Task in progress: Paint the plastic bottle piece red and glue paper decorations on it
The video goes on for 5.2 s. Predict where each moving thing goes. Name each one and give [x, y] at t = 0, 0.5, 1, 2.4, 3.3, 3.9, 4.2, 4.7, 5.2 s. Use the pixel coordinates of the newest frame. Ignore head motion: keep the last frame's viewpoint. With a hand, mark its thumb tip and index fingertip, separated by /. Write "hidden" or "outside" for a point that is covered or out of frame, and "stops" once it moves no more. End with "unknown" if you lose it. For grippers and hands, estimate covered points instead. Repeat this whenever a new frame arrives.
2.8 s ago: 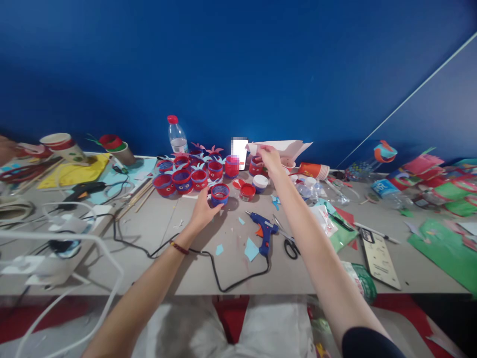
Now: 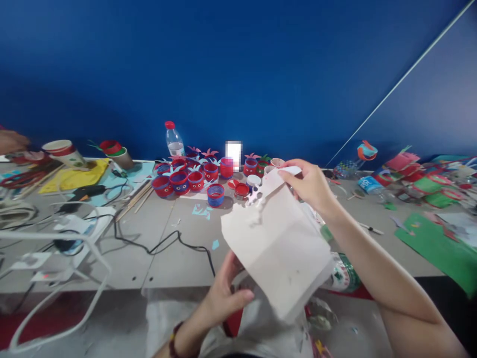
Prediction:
white paper sheet with cut edge: [276, 244] [224, 277] [176, 228] [144, 186] [184, 193] [185, 193] [185, 195] [183, 197] [189, 187]
black-handled scissors: [281, 236] [281, 236] [281, 236] [291, 239] [250, 260] [250, 256] [250, 256] [251, 258] [251, 261]
left hand: [249, 289]/[249, 240] [203, 246]/[201, 230] [224, 254]/[222, 243] [216, 232]/[214, 231] [234, 235]/[234, 230] [240, 238]/[236, 232] [241, 239]/[236, 233] [241, 240]/[238, 235] [240, 241]/[239, 240]
right hand: [280, 170]/[280, 168] [271, 221]/[262, 215] [250, 235]/[245, 238] [294, 243]/[295, 245] [251, 267]/[247, 268] [246, 263]/[243, 259] [245, 266]/[242, 260] [243, 265]/[244, 266] [240, 269]/[247, 269]

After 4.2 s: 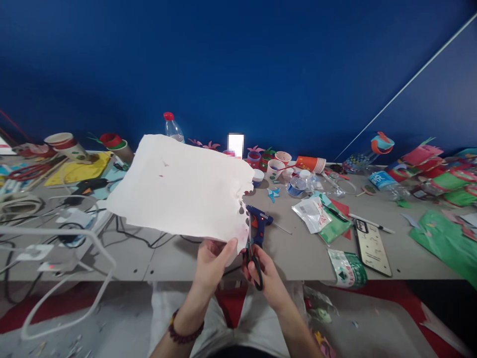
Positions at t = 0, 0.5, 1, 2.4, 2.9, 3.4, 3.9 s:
white paper sheet with cut edge: [183, 191] [181, 193] [187, 183] [208, 169] [261, 166] [249, 176] [271, 186]
left hand: [241, 238]/[237, 231] [241, 239]/[238, 233] [239, 240]/[239, 238] [233, 241]/[233, 240] [236, 234]/[233, 223] [244, 237]/[238, 224] [239, 236]/[234, 211]
right hand: [245, 265]/[242, 258] [242, 264]/[244, 263] [239, 269]/[247, 267] [240, 275]/[249, 272] [245, 276]/[257, 273] [251, 267]/[254, 265] [246, 275]/[260, 270]

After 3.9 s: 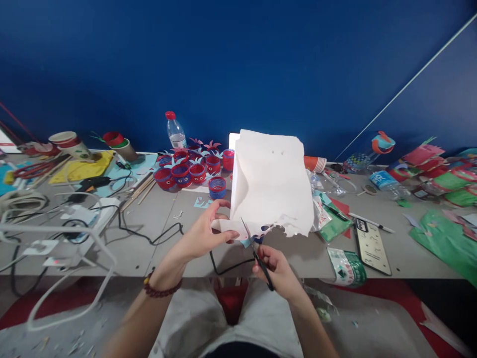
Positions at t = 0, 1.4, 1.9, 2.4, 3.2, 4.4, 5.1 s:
white paper sheet with cut edge: [271, 184] [298, 222] [296, 226] [286, 228] [281, 223] [283, 212] [315, 201]
black-handled scissors: [256, 256] hidden [258, 249] [250, 266] [272, 268] [268, 256] [273, 247]
left hand: [239, 233]/[234, 209] [245, 221]/[235, 225] [247, 220]/[243, 227] [246, 219]/[246, 230] [245, 218]/[245, 232] [253, 223]/[253, 236] [254, 218]/[252, 231]

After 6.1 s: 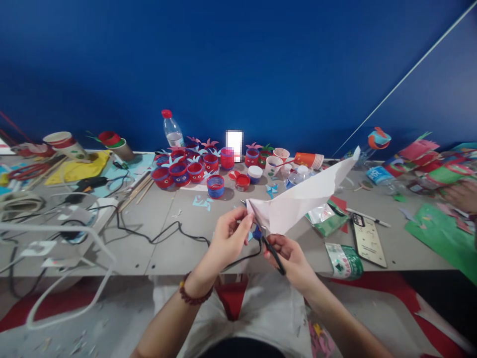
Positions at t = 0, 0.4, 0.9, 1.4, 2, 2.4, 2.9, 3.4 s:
white paper sheet with cut edge: [302, 197] [321, 231] [313, 234] [310, 238] [300, 238] [283, 243] [285, 265] [285, 265]
black-handled scissors: [268, 244] [268, 244] [269, 245] [270, 245] [280, 252] [277, 243] [328, 235] [319, 249]
left hand: [256, 213]/[251, 229] [259, 214]/[252, 228] [259, 217]/[252, 233] [258, 215]/[255, 230] [260, 219]/[249, 235] [262, 221]/[256, 235] [262, 223]/[262, 234] [265, 226]/[263, 242]
right hand: [258, 255]/[264, 250] [264, 251]/[265, 251] [260, 257]/[266, 255] [260, 254]/[268, 256] [264, 259]/[273, 253] [269, 256]/[281, 250] [312, 243]/[309, 240] [305, 256]/[311, 249]

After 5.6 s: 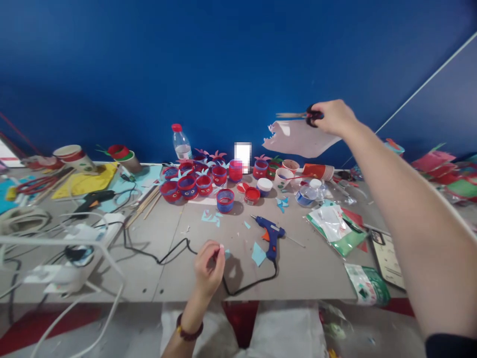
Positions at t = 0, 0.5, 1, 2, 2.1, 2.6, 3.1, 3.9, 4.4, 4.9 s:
white paper sheet with cut edge: [302, 138] [284, 152] [289, 156] stops
black-handled scissors: [306, 115] [288, 133] [305, 176] [272, 216] [271, 219] [268, 222] [272, 215] [256, 230] stops
small white paper cutout: [221, 247] [224, 245] [229, 218] [253, 217] [255, 219] [255, 220] [257, 223] [248, 216] stops
left hand: [222, 246]/[222, 259] [225, 246]/[225, 259] [231, 221]/[231, 232] [253, 217]/[249, 227] [255, 220]/[251, 229] [258, 221]/[251, 231] [259, 223]/[254, 235] [250, 215]/[247, 221] stops
right hand: [308, 110]/[318, 113] [292, 138]/[290, 135] [286, 194]/[287, 199] [256, 224]/[256, 217] [257, 227]/[254, 216] [254, 229]/[252, 221] [257, 221]/[261, 224] [247, 232]/[249, 237] [243, 237]/[248, 241] [245, 235]/[251, 244]

